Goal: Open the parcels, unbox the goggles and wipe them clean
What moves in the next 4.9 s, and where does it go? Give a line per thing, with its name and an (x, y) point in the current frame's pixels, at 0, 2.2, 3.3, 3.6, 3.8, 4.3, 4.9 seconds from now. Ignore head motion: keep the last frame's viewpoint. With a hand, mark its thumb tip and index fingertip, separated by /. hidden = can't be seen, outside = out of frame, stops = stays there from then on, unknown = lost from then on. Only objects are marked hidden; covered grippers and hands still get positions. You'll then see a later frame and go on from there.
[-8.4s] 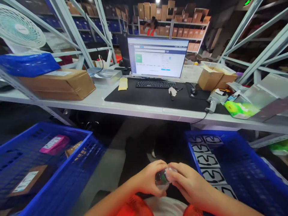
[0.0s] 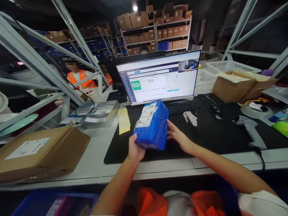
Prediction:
blue plastic-wrapped parcel: (152, 125) hidden hidden (110, 99) (157, 125) (165, 133) (168, 133)
right hand: (172, 132)/(167, 119) (183, 132)/(180, 126) (183, 132)/(180, 126) (183, 132)/(180, 123) (182, 135)/(182, 119) (188, 126)/(184, 122) (197, 128)/(199, 127)

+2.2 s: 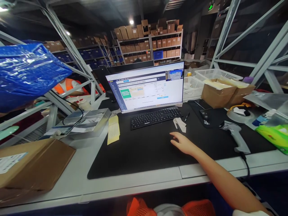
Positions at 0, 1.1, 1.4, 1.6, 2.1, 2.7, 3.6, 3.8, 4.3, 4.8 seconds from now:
blue plastic-wrapped parcel: hidden hidden (92, 111) (144, 134) (153, 143) (156, 142) (153, 141) stops
slim black utility knife: (179, 127) (179, 127) (179, 127) (179, 127) (179, 127) (184, 131) (156, 158) (156, 158) (155, 162) (156, 159)
right hand: (172, 141)/(169, 134) (172, 141)/(169, 134) (171, 140)/(169, 131) (169, 144)/(170, 127) (175, 135)/(172, 130) (186, 136)/(188, 135) (160, 165)/(160, 156) (158, 166)/(160, 157) (155, 169)/(157, 155) (159, 168)/(158, 156)

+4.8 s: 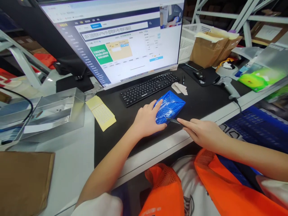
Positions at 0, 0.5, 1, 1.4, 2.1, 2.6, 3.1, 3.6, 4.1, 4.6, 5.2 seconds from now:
slim black utility knife: (177, 122) (177, 120) (179, 120) (180, 119) (179, 118) (176, 115) (180, 114) (179, 111) (180, 109) (185, 108) (187, 105)
right hand: (185, 128)/(178, 119) (184, 126)/(177, 117) (185, 125)/(178, 117) (185, 125)/(178, 117) (184, 123)/(178, 115) (183, 121)/(178, 113) (185, 120)/(180, 112) (186, 118)/(181, 110) (187, 115)/(182, 107) (189, 112)/(184, 106) (195, 108)/(190, 102)

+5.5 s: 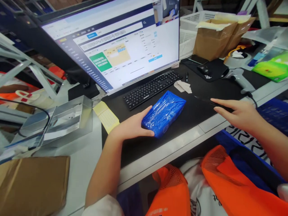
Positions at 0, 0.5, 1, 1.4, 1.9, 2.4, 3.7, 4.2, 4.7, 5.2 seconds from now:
blue plastic-wrapped parcel: (164, 113) (178, 113) (179, 106) (185, 102) stops
slim black utility knife: (211, 103) (196, 109) (193, 85) (211, 94) (216, 117) (211, 118) (207, 112) (212, 114) (209, 114) (209, 110)
left hand: (156, 134)/(152, 106) (178, 136)/(172, 110) (185, 133)/(189, 118) (194, 117)/(191, 114) (193, 117)/(191, 114) (193, 118)/(192, 115) (199, 122)/(196, 115) stops
right hand: (215, 108)/(209, 101) (196, 112)/(195, 110) (195, 86)/(193, 86) (214, 97)/(210, 93) (229, 123)/(218, 116) (221, 125)/(214, 116) (225, 120)/(213, 112) (224, 120)/(213, 112) (222, 121)/(212, 112) (224, 118)/(213, 109)

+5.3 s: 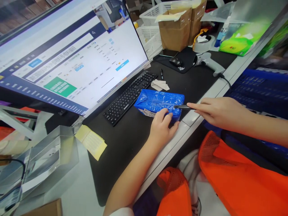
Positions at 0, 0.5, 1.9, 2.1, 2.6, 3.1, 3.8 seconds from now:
slim black utility knife: (184, 107) (183, 105) (187, 102) (183, 100) (186, 100) (185, 100) (189, 98)
left hand: (178, 121)/(174, 115) (178, 121)/(174, 115) (178, 122)/(174, 115) (177, 122)/(174, 115) (176, 122)/(174, 115) (176, 121)/(174, 115) (173, 104)/(168, 104)
right hand: (198, 110)/(188, 104) (195, 108)/(186, 102) (198, 104)/(188, 98) (197, 103)/(187, 98) (196, 102)/(187, 97) (196, 100)/(187, 94) (200, 100)/(189, 97)

